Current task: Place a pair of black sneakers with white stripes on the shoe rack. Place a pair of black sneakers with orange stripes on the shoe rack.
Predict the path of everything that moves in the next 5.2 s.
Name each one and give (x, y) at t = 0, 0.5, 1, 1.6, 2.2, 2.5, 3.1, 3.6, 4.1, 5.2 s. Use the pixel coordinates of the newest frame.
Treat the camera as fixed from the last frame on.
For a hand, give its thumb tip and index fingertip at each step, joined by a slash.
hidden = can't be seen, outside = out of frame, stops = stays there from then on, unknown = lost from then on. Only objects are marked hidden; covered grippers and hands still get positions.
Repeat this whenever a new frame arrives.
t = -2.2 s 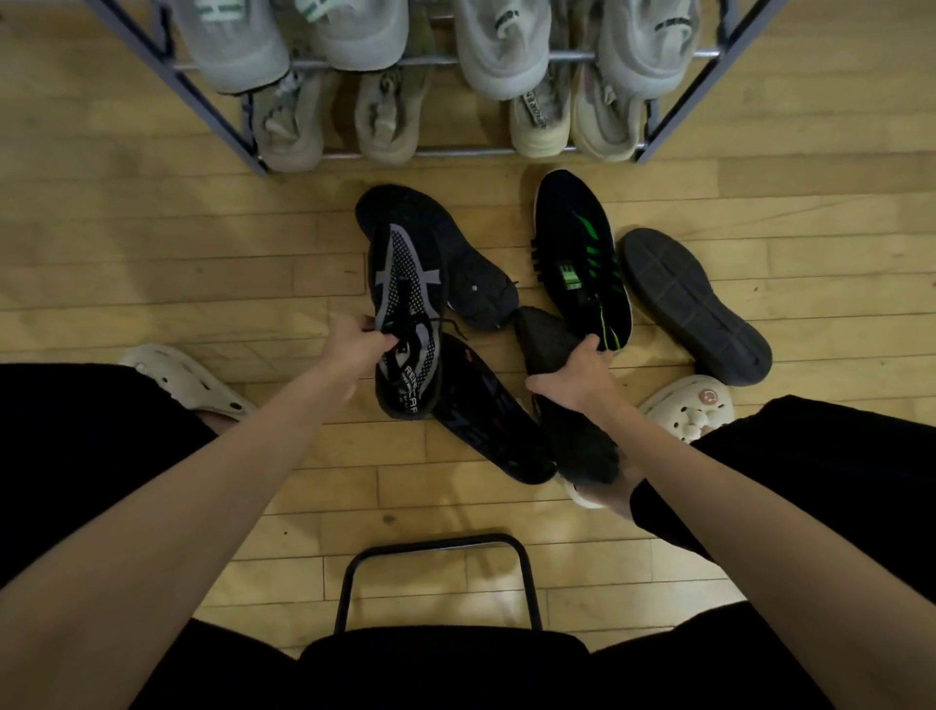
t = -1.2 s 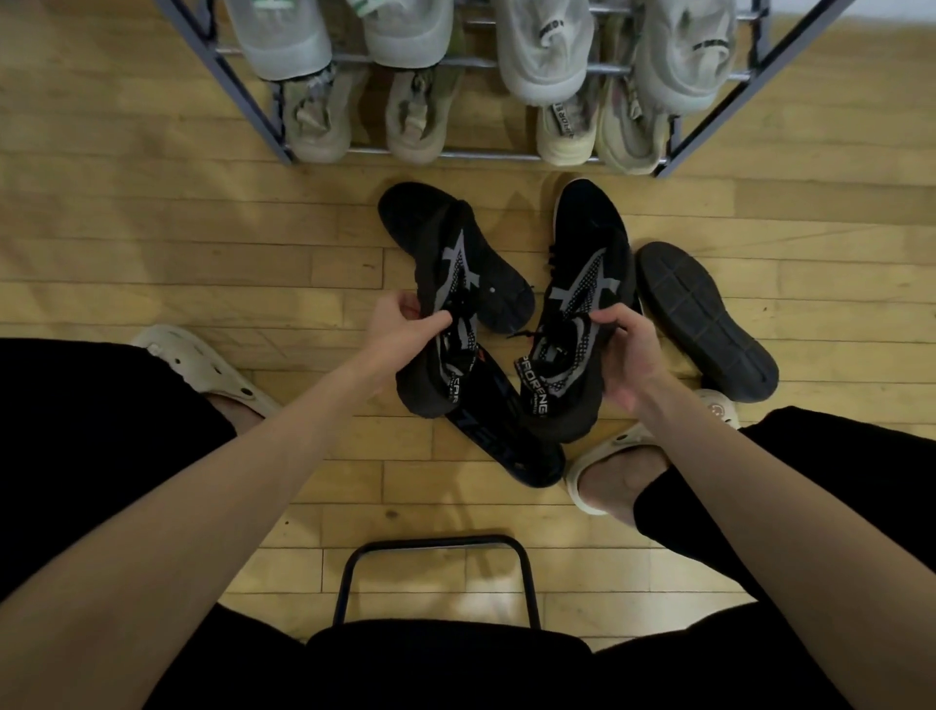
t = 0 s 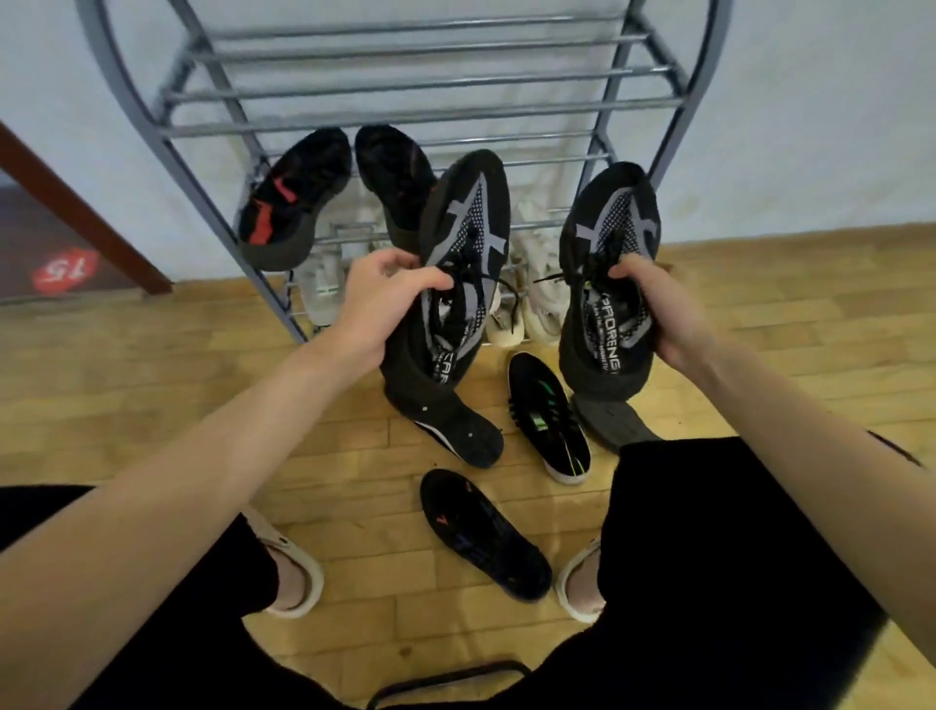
black sneaker with white stripes: (456, 275) (503, 197) (496, 180) (476, 188) stops
black sneaker with white stripes: (610, 281) (594, 216) (578, 175) (583, 187) (571, 240) stops
black sneaker with orange marks: (486, 534) (486, 534) (486, 534) (486, 534) (486, 534) (486, 534) (478, 508) (478, 428) (522, 429) (491, 434)
black sneaker with orange marks: (614, 422) (614, 422) (614, 422) (614, 422) (614, 422) (614, 422) (614, 422) (614, 422) (614, 422) (554, 425)
left hand: (451, 285)/(439, 270) (503, 184)/(494, 193) (490, 173)/(483, 179) (485, 237)/(492, 231) (431, 448)/(433, 444) (424, 496)/(424, 484) (423, 482)/(421, 469) (446, 439)/(455, 468) (509, 479)/(509, 463) (476, 479)/(465, 453)
right hand: (605, 273)/(600, 269) (604, 194)/(593, 199) (588, 155)/(583, 164) (583, 241)/(589, 226) (539, 467)/(536, 444) (489, 530)/(491, 491) (471, 546)/(486, 501) (499, 442)/(467, 435) (546, 440)/(535, 437) (534, 418)/(555, 434)

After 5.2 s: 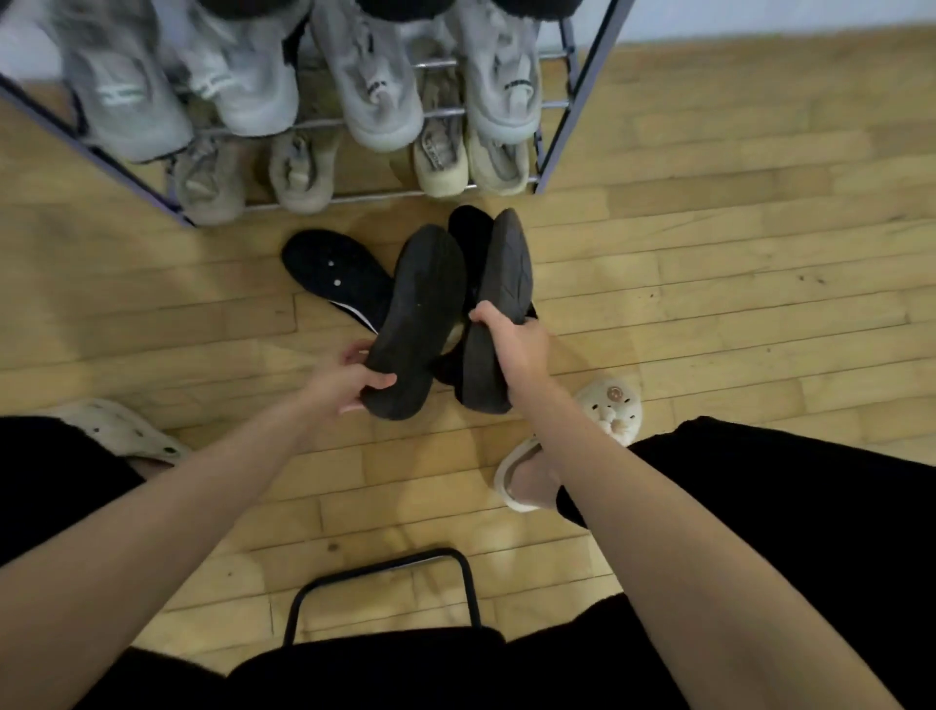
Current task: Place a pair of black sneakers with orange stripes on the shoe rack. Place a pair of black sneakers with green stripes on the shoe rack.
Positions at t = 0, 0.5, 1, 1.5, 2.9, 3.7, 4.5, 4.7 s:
black sneaker with orange marks: (415, 322) (332, 318) (208, 216) hidden outside stops
black sneaker with orange marks: (497, 310) (433, 283) (344, 139) outside outside stops
black sneaker with green stripes: (341, 278) (341, 278) (341, 278) (341, 278) (341, 278) (341, 278) (330, 279) (301, 305)
black sneaker with green stripes: (469, 242) (469, 242) (469, 242) (469, 242) (469, 242) (469, 242) (459, 254) (452, 272)
left hand: (396, 379)/(385, 346) (321, 346)/(311, 292) (136, 232)/(154, 187) unknown
right hand: (468, 305)/(500, 320) (437, 322)/(400, 289) (299, 265)/(339, 225) unknown

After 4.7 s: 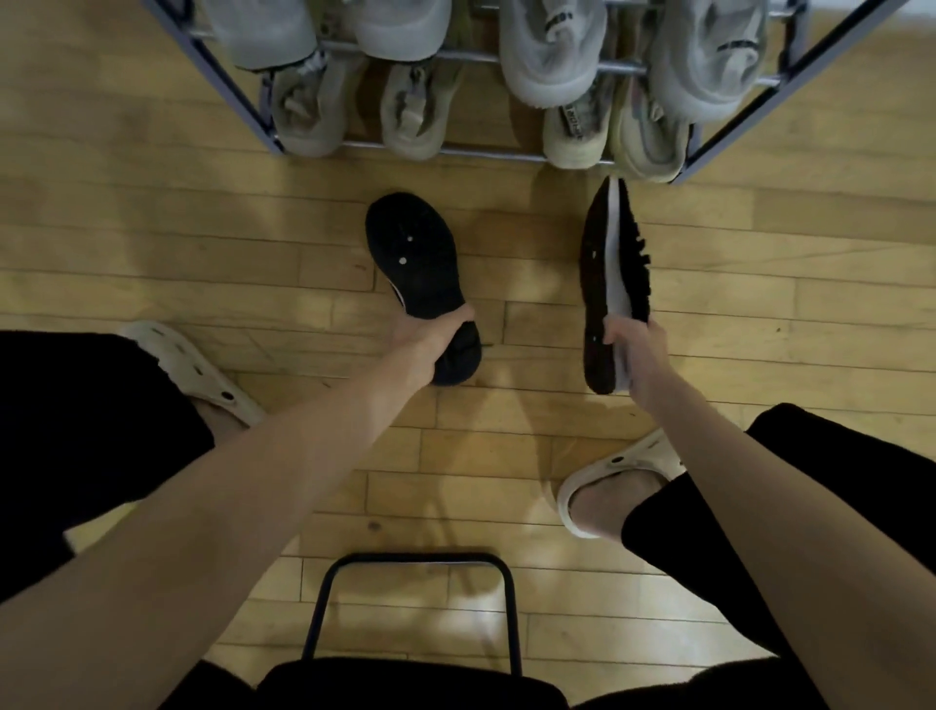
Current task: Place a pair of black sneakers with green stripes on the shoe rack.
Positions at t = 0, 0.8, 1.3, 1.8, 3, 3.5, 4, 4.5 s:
black sneaker with green stripes: (423, 287) (333, 284) (305, 108) hidden hidden hidden hidden hidden
black sneaker with green stripes: (616, 284) (682, 295) outside hidden hidden hidden hidden hidden
left hand: (476, 309)/(439, 314) (345, 331)/(334, 312) (156, 220)/(148, 278) unknown
right hand: (593, 335)/(604, 320) (748, 468)/(661, 341) (929, 465)/outside unknown

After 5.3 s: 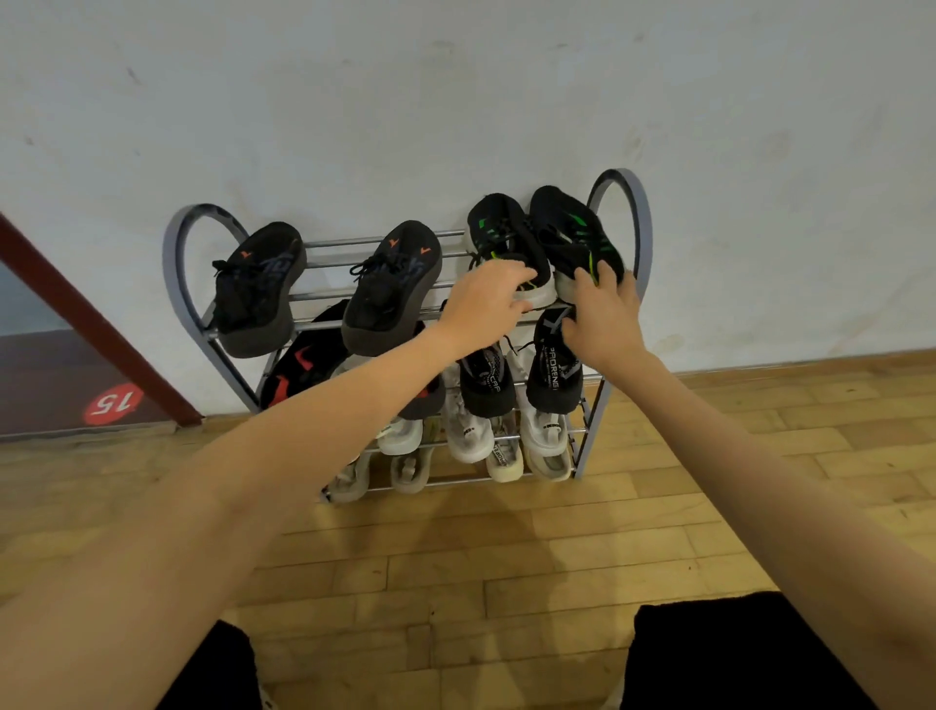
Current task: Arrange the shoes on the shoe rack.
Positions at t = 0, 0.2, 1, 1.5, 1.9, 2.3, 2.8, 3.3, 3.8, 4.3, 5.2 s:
black sneaker with white stripes: (486, 379) (486, 379) (486, 379) (486, 379) (486, 379) (486, 379) (486, 379) (486, 379) (486, 379) (486, 379) (481, 353)
black sneaker with white stripes: (554, 363) (554, 363) (554, 363) (554, 363) (554, 363) (554, 363) (554, 363) (554, 363) (554, 363) (554, 363) (571, 354)
black sneaker with orange marks: (392, 287) (392, 287) (384, 275) (320, 263) (325, 264) (329, 271) stops
black sneaker with red patches: (423, 389) (423, 389) (423, 389) (423, 389) (423, 389) (423, 389) (401, 359) (372, 359) (350, 365) (357, 357) (357, 357)
left hand: (526, 296)/(529, 267) (411, 263)/(422, 245) (278, 343)/(261, 306) (251, 341)/(251, 302) (254, 337)/(255, 299) (253, 382)/(246, 368) (300, 429)/(293, 364) (301, 416)/(286, 386) (296, 415)/(280, 379) (317, 410)/(317, 378) (508, 408)/(482, 363)
right hand: (573, 321)/(581, 281) (511, 324)/(519, 271) (332, 330)/(372, 307) (274, 321)/(313, 298) (290, 329)/(323, 288) (356, 386)/(361, 349) (407, 415)/(408, 366) (338, 399)/(382, 366) (318, 412)/(359, 370) (434, 395)/(434, 369) (547, 399)/(582, 365)

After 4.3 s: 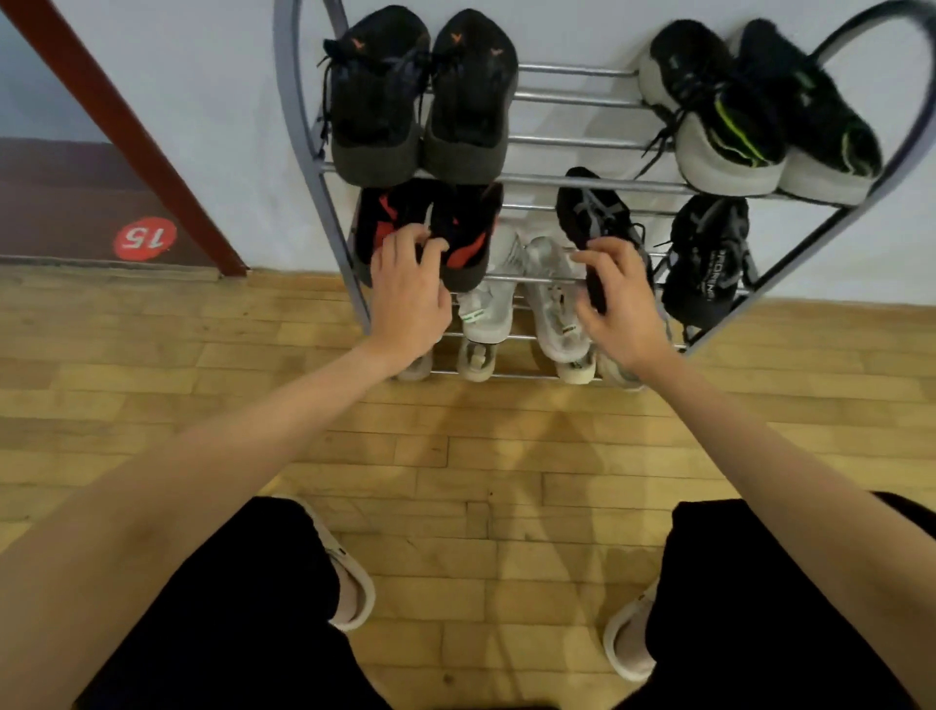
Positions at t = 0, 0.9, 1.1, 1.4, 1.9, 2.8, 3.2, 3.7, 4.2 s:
black sneaker with white stripes: (600, 227) (630, 246) (639, 251) (693, 254) (721, 244) (706, 236) (706, 235) (705, 238) (702, 252)
black sneaker with white stripes: (706, 261) (733, 261) (769, 275) (779, 281) (638, 245) (606, 231) (630, 229) (621, 229) (621, 227)
left hand: (435, 286)/(437, 246) (639, 314)/(614, 257) (645, 308)/(621, 266) (682, 318)/(668, 270) (636, 280)/(629, 290) (598, 262)/(605, 270) (638, 256)/(626, 270) (623, 257)/(619, 262) (575, 337)/(558, 336)
right hand: (578, 288)/(580, 256) (698, 311)/(748, 277) (742, 338)/(795, 303) (755, 354)/(808, 314) (617, 329)/(661, 277) (675, 274)/(728, 242) (675, 278)/(733, 230) (678, 289)/(748, 226) (628, 369)/(661, 341)

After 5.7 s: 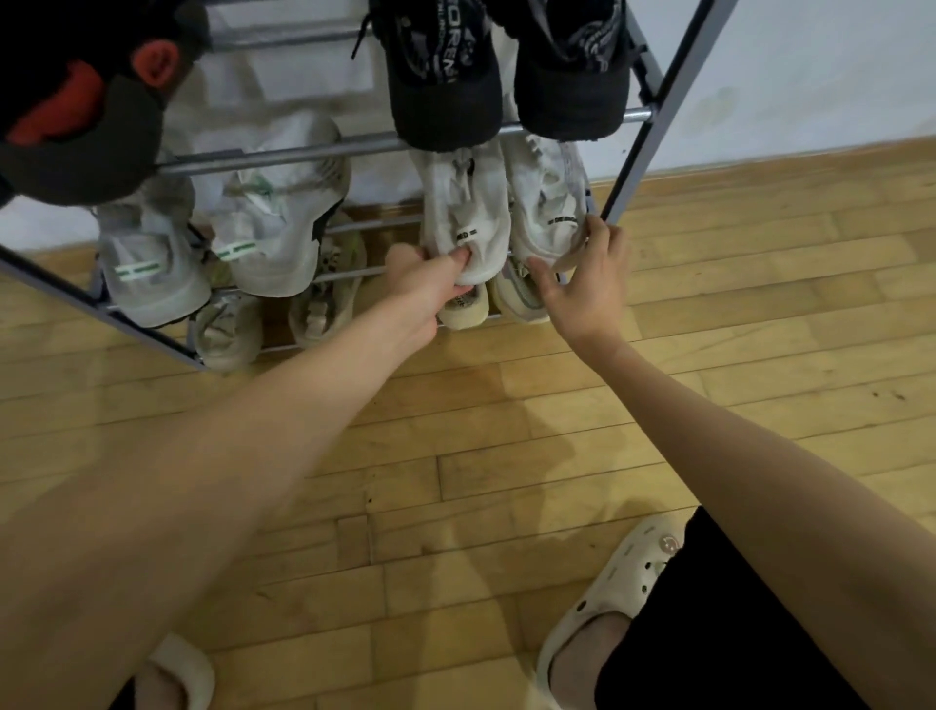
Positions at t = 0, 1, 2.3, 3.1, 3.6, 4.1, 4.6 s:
white sneaker with green label: (151, 256) (151, 256) (124, 252) (133, 262) stops
white sneaker with green label: (281, 212) (281, 212) (226, 223) (223, 238) stops
beige sneaker: (326, 297) (326, 297) (326, 297) (326, 297) (316, 308) (279, 312) (280, 316)
left hand: (467, 247)/(452, 252) (388, 267)/(388, 282) (81, 270)/(114, 296) (127, 337)/(161, 357) (220, 342)/(213, 354) (222, 346)/(217, 352) (292, 372)/(304, 376)
right hand: (530, 256)/(586, 220) (488, 350)/(513, 328) (240, 248)/(252, 257) (280, 347)/(286, 331) (320, 320)/(343, 322) (288, 328)/(305, 326) (393, 346)/(397, 347)

